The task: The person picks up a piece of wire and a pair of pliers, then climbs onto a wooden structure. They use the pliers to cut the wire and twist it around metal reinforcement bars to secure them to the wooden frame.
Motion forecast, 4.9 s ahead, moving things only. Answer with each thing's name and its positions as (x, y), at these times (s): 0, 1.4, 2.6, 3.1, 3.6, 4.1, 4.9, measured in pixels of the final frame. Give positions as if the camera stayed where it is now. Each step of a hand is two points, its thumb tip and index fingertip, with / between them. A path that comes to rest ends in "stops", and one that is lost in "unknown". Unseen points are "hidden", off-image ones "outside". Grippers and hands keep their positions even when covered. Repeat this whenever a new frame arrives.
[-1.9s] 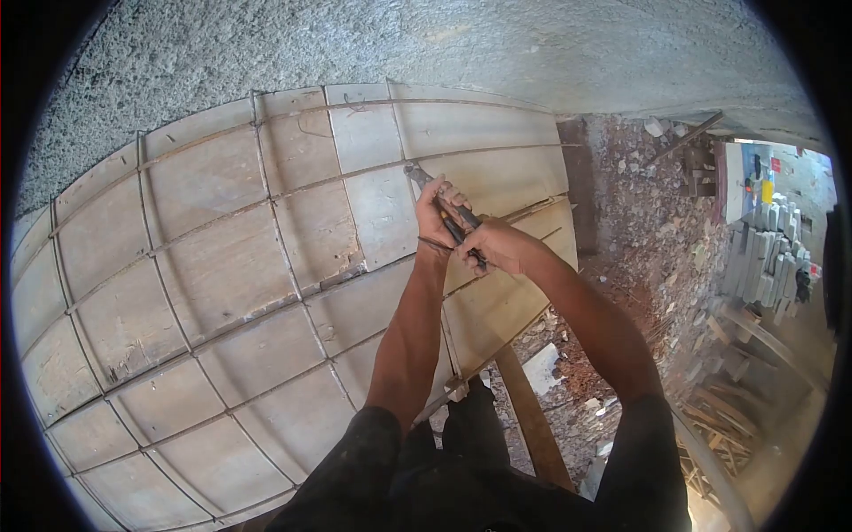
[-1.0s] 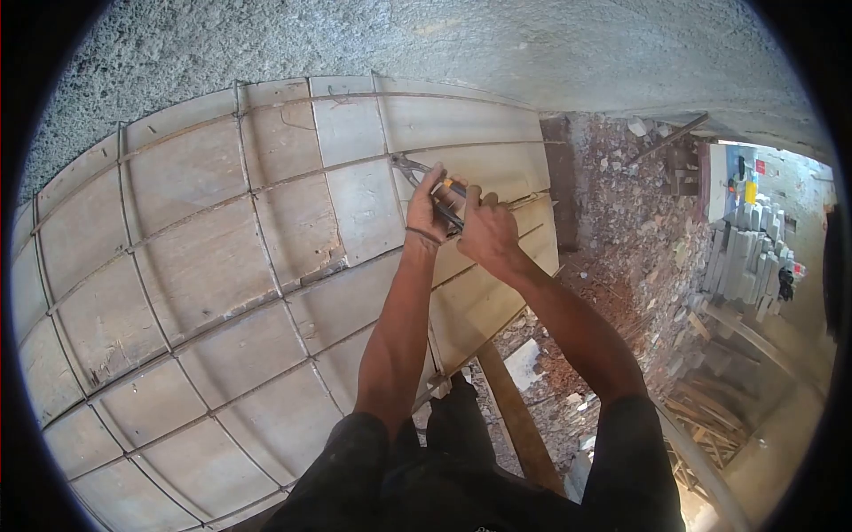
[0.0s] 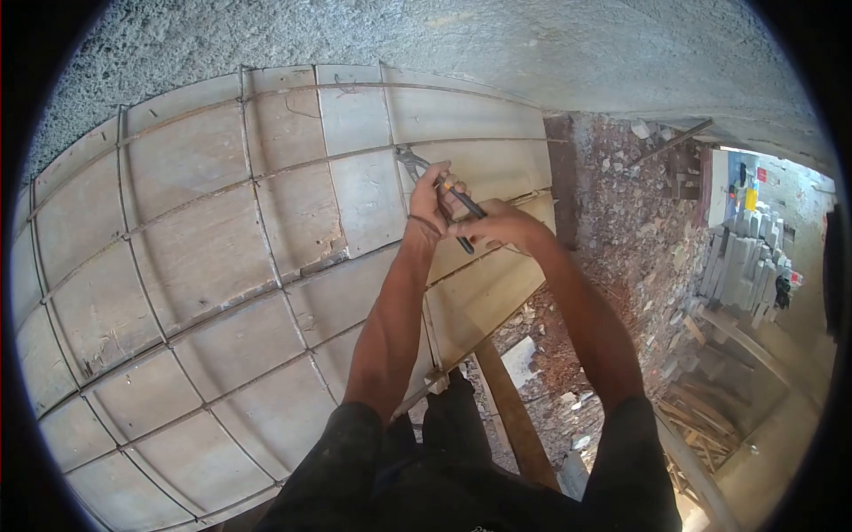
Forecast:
black-handled pliers with orange bands: (442, 194) (440, 187) (438, 188) (449, 179) (453, 177) (446, 193) (441, 186)
left hand: (447, 162)/(442, 175) (436, 172)/(447, 163) (446, 170)/(436, 172) (451, 151)/(450, 162) (449, 148)/(457, 158) (442, 156)/(440, 170) (439, 157)/(445, 165)
right hand: (464, 233)/(476, 220) (463, 232)/(478, 206) (452, 230)/(452, 234) (481, 213)/(492, 192) (474, 210)/(479, 205) (464, 227)/(456, 222) (466, 225)/(472, 221)

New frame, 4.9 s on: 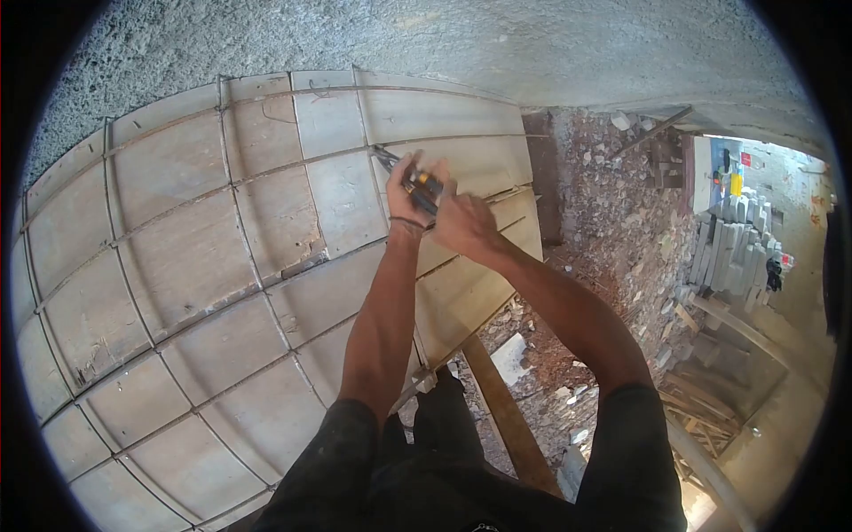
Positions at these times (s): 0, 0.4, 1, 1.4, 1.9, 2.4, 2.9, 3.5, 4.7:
black-handled pliers with orange bands: (414, 182) (414, 188) (422, 182) (417, 186) (425, 174) (421, 174) (385, 286) (332, 391) (273, 465)
piece of thin tie wire: hidden hidden (477, 214) hidden hidden hidden (441, 323) (380, 416) (462, 297)
left hand: (411, 155)/(417, 162) (405, 167)/(406, 173) (406, 142)/(431, 162) (424, 158)/(426, 162) (424, 143)/(425, 157) (417, 149)/(424, 154) (369, 271)/(375, 252) (311, 413)/(308, 396) (252, 455)/(259, 446)
right hand: (440, 220)/(447, 216) (444, 225)/(454, 203) (447, 205)/(435, 221) (435, 213)/(431, 223) (458, 199)/(468, 183) (453, 200)/(462, 181) (435, 331)/(441, 292) (406, 426)/(395, 414) (463, 340)/(460, 324)

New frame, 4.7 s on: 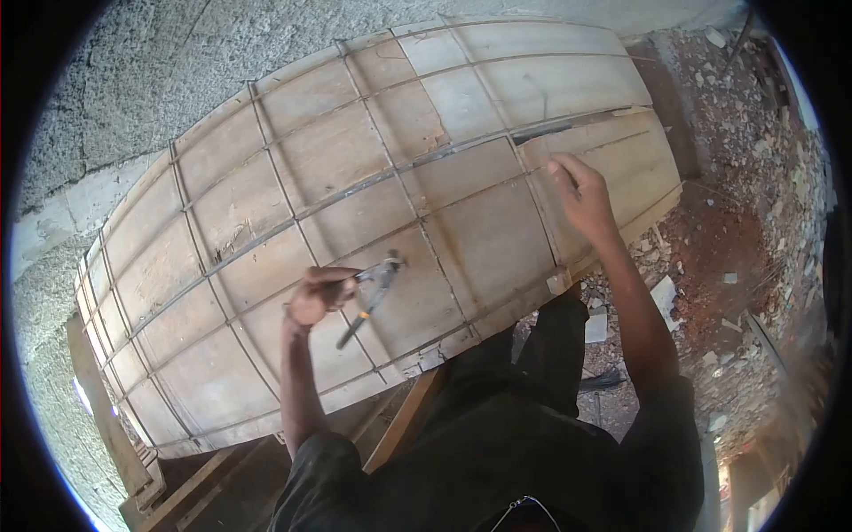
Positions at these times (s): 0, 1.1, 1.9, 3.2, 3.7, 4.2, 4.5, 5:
black-handled pliers with orange bands: (369, 293) (485, 248) (534, 209) stops
piece of thin tie wire: (546, 122) (595, 97) (577, 107) (527, 122) (526, 87) (488, 20) (471, 26) (466, 24)
left hand: (352, 280)/(363, 278) (473, 264)/(469, 252) (527, 212)/(519, 195) (508, 82)/(508, 76) (495, 53)/(498, 55) (454, 18)/(449, 13) (421, 23)/(423, 22) (439, 23)/(433, 26)
right hand: (556, 163)/(555, 155) (587, 142)/(580, 138) (576, 155)/(571, 149) (557, 146)/(557, 143) (557, 105)/(557, 104) (518, 26)/(522, 30) (495, 22)/(498, 23) (488, 24)/(487, 27)

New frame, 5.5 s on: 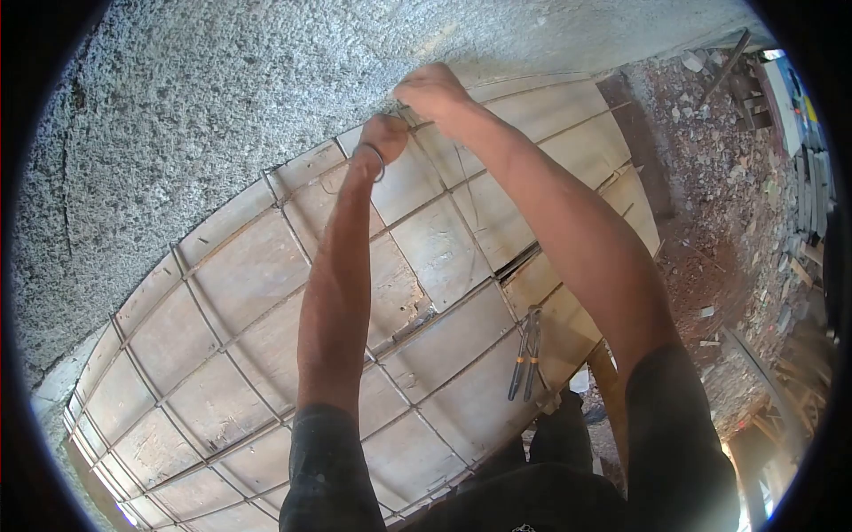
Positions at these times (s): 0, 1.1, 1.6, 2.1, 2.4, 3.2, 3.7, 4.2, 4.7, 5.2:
black-handled pliers with orange bands: (527, 356) (527, 356) (527, 356) (527, 356) (527, 356) (525, 355) (530, 355) (507, 172) (473, 115) (476, 113)
piece of thin tie wire: (461, 166) (420, 195) (408, 191) (433, 180) (432, 161) (506, 166) (508, 140) (455, 137) (484, 164) (489, 164)
left hand: (402, 128)/(404, 126) (390, 106)/(391, 117) (387, 108)/(384, 118) (426, 163)/(429, 150) (456, 177)/(454, 170) (475, 169)/(470, 168) (483, 146)/(478, 142) (480, 153)/(478, 148) stops
right hand: (396, 89)/(401, 96) (410, 132)/(415, 133) (403, 125)/(409, 121) (410, 125)/(418, 123) (412, 138)/(422, 132) (510, 386)/(537, 354) (521, 383)/(536, 366) (527, 224)/(490, 196) (484, 134)/(464, 103) (487, 134)/(466, 102)

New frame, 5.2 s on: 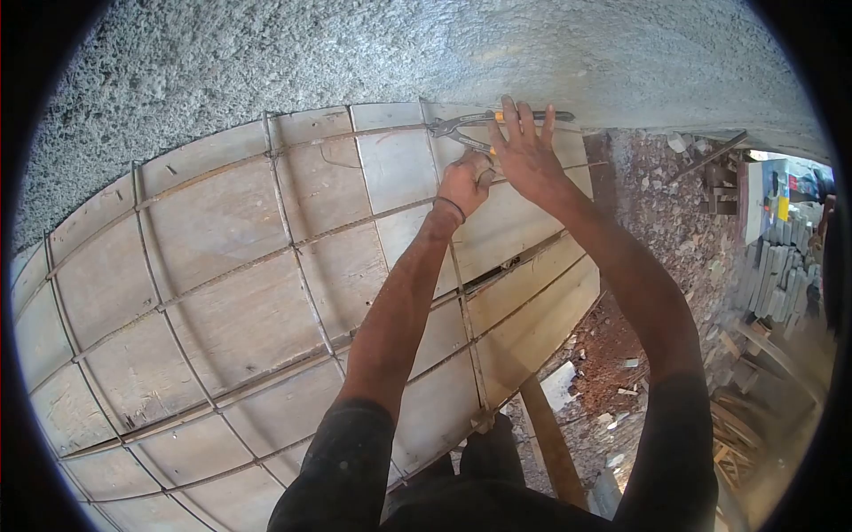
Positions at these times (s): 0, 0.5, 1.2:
left hand: (491, 173)/(491, 164) (490, 172)/(492, 168) (467, 160)/(468, 152)
right hand: (504, 154)/(498, 119) (496, 146)/(492, 116) (494, 157)/(484, 141)

